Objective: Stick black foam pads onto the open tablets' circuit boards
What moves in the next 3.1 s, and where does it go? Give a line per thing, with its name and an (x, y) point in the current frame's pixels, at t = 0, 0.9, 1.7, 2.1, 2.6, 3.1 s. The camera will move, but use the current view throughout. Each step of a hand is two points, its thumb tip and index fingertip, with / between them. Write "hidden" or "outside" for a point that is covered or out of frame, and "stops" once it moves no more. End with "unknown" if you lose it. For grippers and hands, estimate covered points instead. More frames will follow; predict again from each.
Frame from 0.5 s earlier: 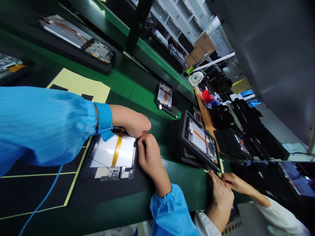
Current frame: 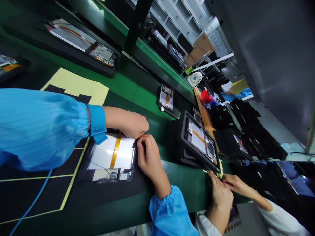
right hand: (140, 143)/(137, 147) (141, 143)/(138, 147) (140, 135)/(137, 137) (128, 155)/(132, 139) (132, 151)/(136, 137) (136, 144)/(132, 135)

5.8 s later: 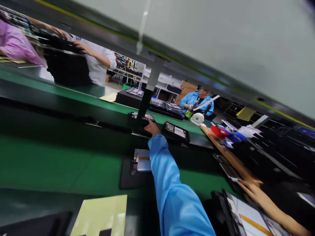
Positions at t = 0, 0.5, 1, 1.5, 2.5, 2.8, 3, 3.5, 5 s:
open tablet on a black foam tray: (146, 161) (153, 159) (152, 194) outside outside stops

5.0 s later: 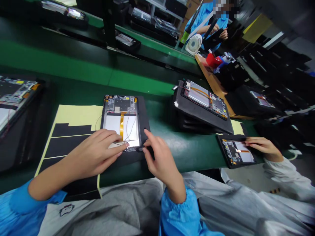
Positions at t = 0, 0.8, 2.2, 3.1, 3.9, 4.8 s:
small black foam pad: hidden (132, 130) (130, 129) (132, 146) (134, 147) (133, 148)
left hand: (117, 149)/(127, 146) (117, 150)/(128, 146) (118, 149)/(129, 146) (117, 150)/(128, 146) (117, 150)/(128, 145) (131, 136)/(133, 139)
right hand: (146, 148)/(143, 129) (139, 142)/(128, 132) (126, 149)/(128, 129) (135, 144)/(133, 135) (137, 161)/(133, 144) (133, 170)/(130, 155)

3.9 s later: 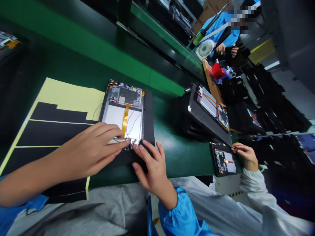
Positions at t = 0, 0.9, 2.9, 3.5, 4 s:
small black foam pad: (134, 146) (135, 148) hidden (141, 148) (147, 132)
left hand: (117, 149)/(129, 144) (132, 133)/(134, 137) (130, 154)/(135, 145) (124, 156)/(131, 147) (131, 148)/(136, 145)
right hand: (136, 163)/(137, 145) (132, 173)/(131, 156) (152, 160)/(157, 147) (144, 158)/(143, 143) (149, 143)/(146, 131)

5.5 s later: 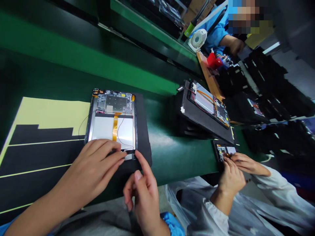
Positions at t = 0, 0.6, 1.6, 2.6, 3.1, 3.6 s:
small black foam pad: (131, 152) (132, 152) (133, 153) (124, 151) stops
left hand: (118, 158)/(126, 156) (118, 160)/(130, 155) (127, 157)/(132, 155) (118, 150)/(120, 152) stops
right hand: (137, 168)/(133, 151) (136, 169)/(132, 152) (137, 168)/(132, 151) (132, 155)/(122, 153) stops

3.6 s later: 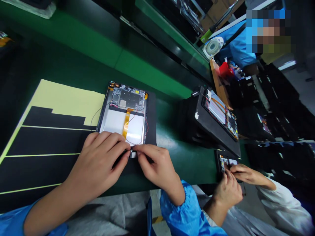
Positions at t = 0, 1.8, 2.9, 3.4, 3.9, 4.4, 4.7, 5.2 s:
left hand: (126, 149)/(129, 150) (135, 144)/(129, 145) (127, 149)/(127, 151) (128, 148)/(126, 151) (128, 151)/(131, 151) (125, 155)/(132, 156) (125, 159)/(134, 154) (90, 159)/(96, 141)

